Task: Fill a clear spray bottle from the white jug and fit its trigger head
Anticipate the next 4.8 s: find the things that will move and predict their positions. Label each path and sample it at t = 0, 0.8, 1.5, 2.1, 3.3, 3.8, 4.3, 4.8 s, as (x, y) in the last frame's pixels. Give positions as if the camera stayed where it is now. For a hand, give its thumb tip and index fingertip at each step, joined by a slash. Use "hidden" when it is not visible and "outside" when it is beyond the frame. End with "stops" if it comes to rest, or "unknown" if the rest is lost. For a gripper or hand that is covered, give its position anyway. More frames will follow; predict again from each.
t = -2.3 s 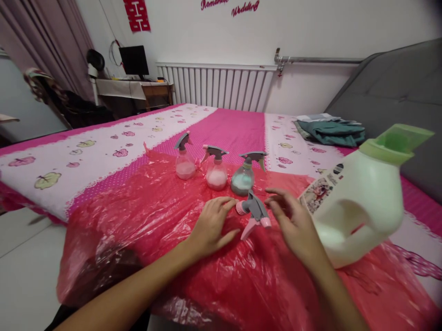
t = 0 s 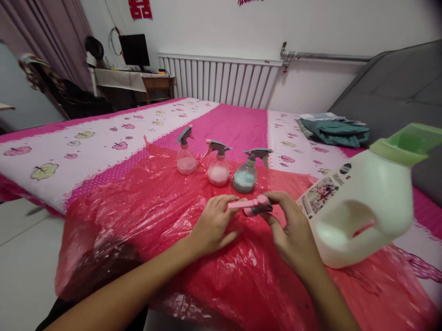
pink and grey trigger spray head: (257, 207) (262, 215) (305, 205) (315, 207) (260, 227) stops
clear empty spray bottle: (236, 221) (238, 220) (231, 217) (215, 200) (225, 215) (221, 203) (223, 207) (220, 208)
white jug with green spout: (360, 206) (360, 206) (360, 206) (360, 206) (360, 206) (354, 200) (348, 199) (323, 205)
translucent yellowish jug cap: (412, 141) (412, 141) (412, 141) (412, 141) (412, 141) (403, 139) (355, 120) (298, 146)
left hand: (243, 229)/(247, 203) (240, 227)/(245, 204) (239, 227)/(239, 201) (224, 205)/(212, 182) (231, 225)/(228, 195) (230, 216)/(218, 184) (222, 207)/(214, 184) (216, 204)/(211, 184)
right hand: (267, 211)/(258, 202) (248, 215)/(256, 195) (275, 200)/(290, 185) (287, 196)/(310, 191) (319, 198)/(336, 193) (349, 202)/(408, 202) (362, 210)/(403, 190) (357, 212)/(364, 193)

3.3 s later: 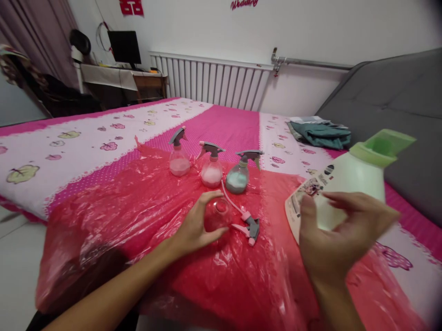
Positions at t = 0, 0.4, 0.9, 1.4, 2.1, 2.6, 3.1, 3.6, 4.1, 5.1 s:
clear empty spray bottle: (218, 217) (214, 205) (215, 209) (213, 210) (216, 221) stops
white jug with green spout: (342, 191) (334, 199) (328, 199) (308, 205) (292, 208) (291, 208) (293, 207) (294, 209) (296, 208) (294, 204)
translucent yellowish jug cap: (386, 146) (377, 144) (336, 125) (286, 149) (258, 174) (259, 175) (265, 168) (265, 174) (257, 156) (170, 186)
left hand: (223, 226)/(221, 197) (223, 217)/(210, 186) (214, 209)/(207, 186) (209, 206)/(204, 187) (268, 183)/(264, 160) (262, 160)/(249, 162) (261, 176)/(277, 164) (262, 187)/(293, 173) (264, 146)/(242, 152) (166, 195)/(165, 179)
right hand: (304, 199)/(319, 194) (331, 201)/(381, 201) (343, 208)/(376, 189) (338, 211)/(344, 193) (322, 213)/(316, 194) (317, 213)/(312, 198) (320, 212)/(319, 198) (322, 212)/(315, 199) (324, 211)/(330, 197) (324, 210)/(329, 199)

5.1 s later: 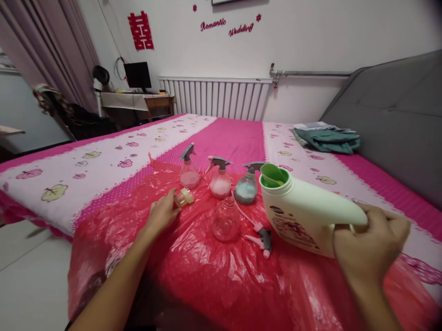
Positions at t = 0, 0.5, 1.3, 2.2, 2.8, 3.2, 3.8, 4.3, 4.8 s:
white jug with green spout: (307, 213) (304, 214) (303, 210) (300, 207) (297, 209) (309, 192) (310, 199) stops
left hand: (180, 207)/(179, 191) (207, 208)/(208, 200) (229, 226)/(222, 199) (231, 226)/(224, 200) (232, 232)/(228, 203) (233, 233)/(229, 204) (235, 233)/(228, 203) stops
right hand: (339, 220)/(344, 208) (336, 214)/(345, 197) (341, 216)/(347, 192) (339, 205)/(334, 189) (320, 196)/(345, 194) (308, 195)/(355, 176) (304, 200)/(349, 180) (293, 207)/(328, 183) (294, 206)/(322, 181)

